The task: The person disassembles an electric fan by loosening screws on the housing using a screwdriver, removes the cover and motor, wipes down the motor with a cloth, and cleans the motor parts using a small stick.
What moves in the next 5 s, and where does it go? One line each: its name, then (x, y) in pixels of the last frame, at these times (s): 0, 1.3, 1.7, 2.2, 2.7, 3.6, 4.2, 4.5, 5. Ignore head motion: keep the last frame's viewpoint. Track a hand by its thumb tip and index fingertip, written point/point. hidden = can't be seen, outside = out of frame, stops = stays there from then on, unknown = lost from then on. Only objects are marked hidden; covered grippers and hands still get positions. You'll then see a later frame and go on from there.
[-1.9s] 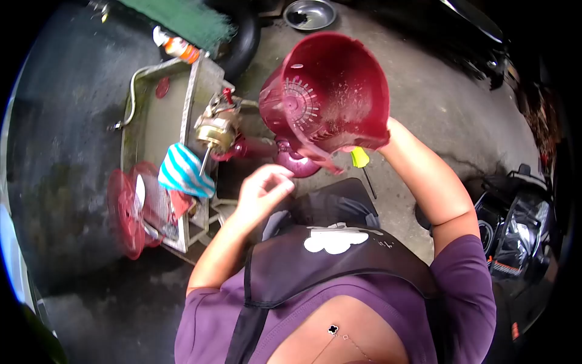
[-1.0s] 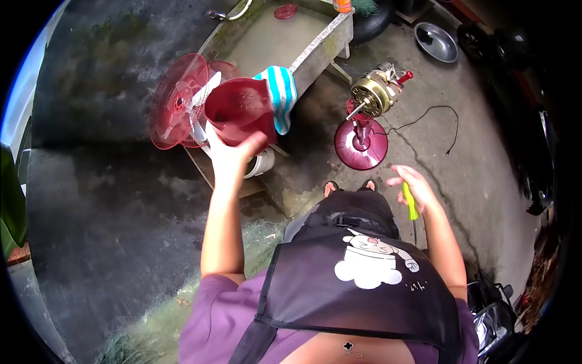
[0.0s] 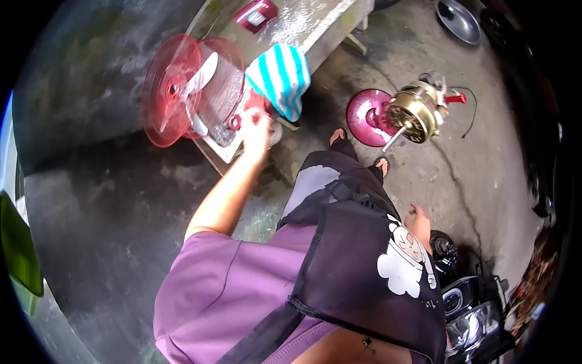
blue and white striped cloth: (280, 78) (246, 65) (282, 133) (393, 203) (464, 192) (446, 97) (423, 84) (423, 73) (441, 80)
left hand: (267, 117)/(263, 112) (237, 122)/(230, 113) (243, 131)/(226, 113) (367, 208)/(365, 200) (439, 235)/(448, 221) (424, 155)/(393, 92) (439, 141)/(407, 90) (438, 140)/(407, 86) (437, 145)/(407, 92)
right hand: (408, 219)/(413, 207) (245, 80)/(260, 62) (299, 148)/(302, 139) (419, 223)/(422, 204) (476, 186)/(460, 171) (449, 91)/(446, 82) (424, 69)/(412, 74) (438, 76)/(417, 79) (439, 84)/(426, 69)

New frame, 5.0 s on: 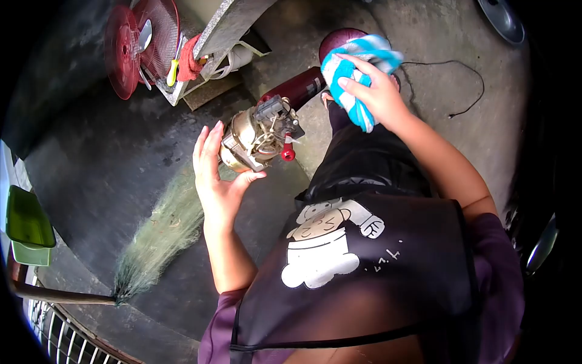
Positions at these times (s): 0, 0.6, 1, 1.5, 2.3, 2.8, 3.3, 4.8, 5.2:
blue and white striped cloth: (356, 76) (354, 83) (342, 77) (337, 94) (347, 77) (342, 128) (313, 147) (321, 190) (347, 157)
left hand: (265, 174)/(223, 128) (269, 173)/(224, 129) (269, 174)/(223, 128) (266, 173)/(216, 131) (273, 170)/(214, 136) (273, 168)/(224, 140) (254, 168)/(209, 147) (246, 175)/(210, 152) (239, 175)/(210, 151)
right hand: (338, 86)/(335, 58) (330, 110)/(323, 86) (317, 116)/(304, 91) (314, 116)/(300, 90) (324, 110)/(313, 84) (309, 163)/(308, 139) (313, 165)/(313, 153) (327, 193)/(326, 175) (363, 165)/(360, 142)

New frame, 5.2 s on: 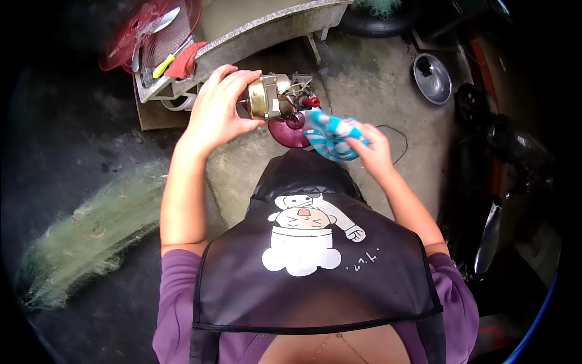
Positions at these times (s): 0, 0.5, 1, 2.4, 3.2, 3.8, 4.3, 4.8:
blue and white striped cloth: (335, 136) (275, 67) (291, 58) (301, 36) (289, 63) (311, 55) (322, 52) (356, 71)
electric fan body with exposed motor: (276, 97) (275, 99) (275, 97) (278, 95) (274, 93) (276, 90) (278, 91) (284, 84)
left hand: (253, 119)/(258, 73) (256, 120)/(258, 76) (257, 123)/(259, 74) (261, 121)/(260, 72) (255, 123)/(258, 74) (260, 119)/(259, 70) (260, 120)/(260, 71) (275, 112)/(262, 58)
right hand: (348, 141)/(347, 122) (299, 78)/(290, 66) (299, 68)/(290, 63) (300, 63)/(283, 57) (299, 61)/(289, 55) (331, 82)/(315, 75) (336, 85)/(331, 70) (376, 70)/(370, 68)

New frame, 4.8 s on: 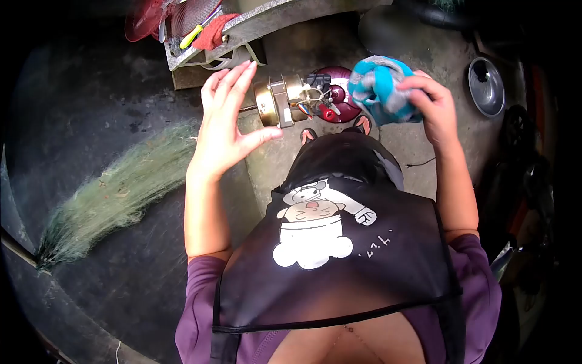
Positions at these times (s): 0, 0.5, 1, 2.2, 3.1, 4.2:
blue and white striped cloth: (384, 88) (432, 106) (387, 100) (347, 92) (321, 83) (333, 97)
electric fan body with exposed motor: (288, 101) (288, 101) (305, 90) (302, 91) (292, 88) (297, 85)
left hand: (276, 130)/(263, 70) (311, 105)/(321, 93) (297, 75)/(289, 71) (296, 77)/(290, 75) (291, 73)/(286, 70) (300, 73)/(293, 70)
right hand: (408, 94)/(403, 87) (468, 100)/(448, 71) (399, 122)/(390, 89) (358, 105)/(342, 87) (348, 120)/(327, 91) (353, 116)/(322, 87)

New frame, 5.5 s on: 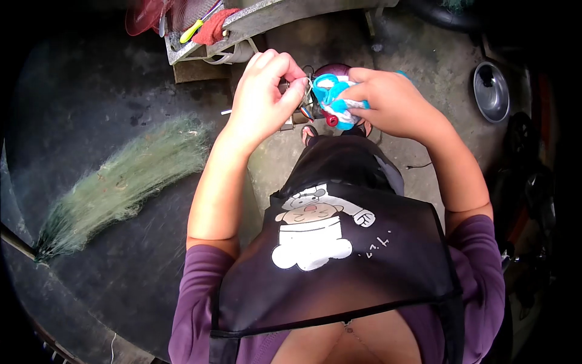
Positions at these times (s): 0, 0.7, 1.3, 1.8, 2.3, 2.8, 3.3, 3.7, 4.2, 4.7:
blue and white striped cloth: (338, 98) (356, 106) (372, 110) (360, 104) (361, 80) (360, 107) (350, 119) (347, 102) (356, 137) (337, 143)
electric fan body with exposed motor: (304, 98) (301, 97) (303, 100) (303, 95) (301, 96) (296, 91) (296, 89) (294, 87) (304, 97) (305, 107)
left hand: (297, 81)/(291, 77) (288, 74)/(284, 71) (292, 81)/(288, 78) (291, 76)/(287, 75) (288, 73)/(286, 72) (289, 69)/(285, 70) (284, 67)/(281, 69) (280, 64)/(278, 66) (297, 88)/(291, 71) (294, 124)/(302, 88)
right hand: (352, 111)/(342, 102) (336, 118)/(335, 105) (381, 113)/(374, 98) (358, 102)/(347, 73) (348, 116)/(347, 87) (335, 131)/(335, 98) (351, 100)/(338, 104) (346, 99)/(334, 94) (353, 128)/(333, 115) (315, 164)/(314, 126)

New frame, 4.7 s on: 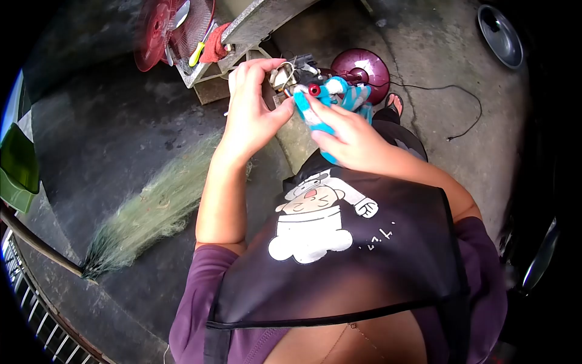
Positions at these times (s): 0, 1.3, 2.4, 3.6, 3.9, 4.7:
blue and white striped cloth: (335, 107) (318, 130) (420, 149) (250, 24) (289, 29) (283, 38)
electric fan body with exposed motor: (293, 82) (277, 88) (273, 84) (273, 84) (269, 73) (272, 85)
left hand: (286, 100)/(279, 63) (272, 120)/(234, 67) (259, 152)/(226, 119) (250, 107)/(231, 111) (254, 79)/(240, 74) (259, 108)/(244, 110)
right hand: (319, 134)/(306, 96) (323, 134)/(313, 111) (497, 217)/(476, 132) (236, 21)/(250, 23) (278, 51)/(267, 47) (299, 59)/(280, 61)

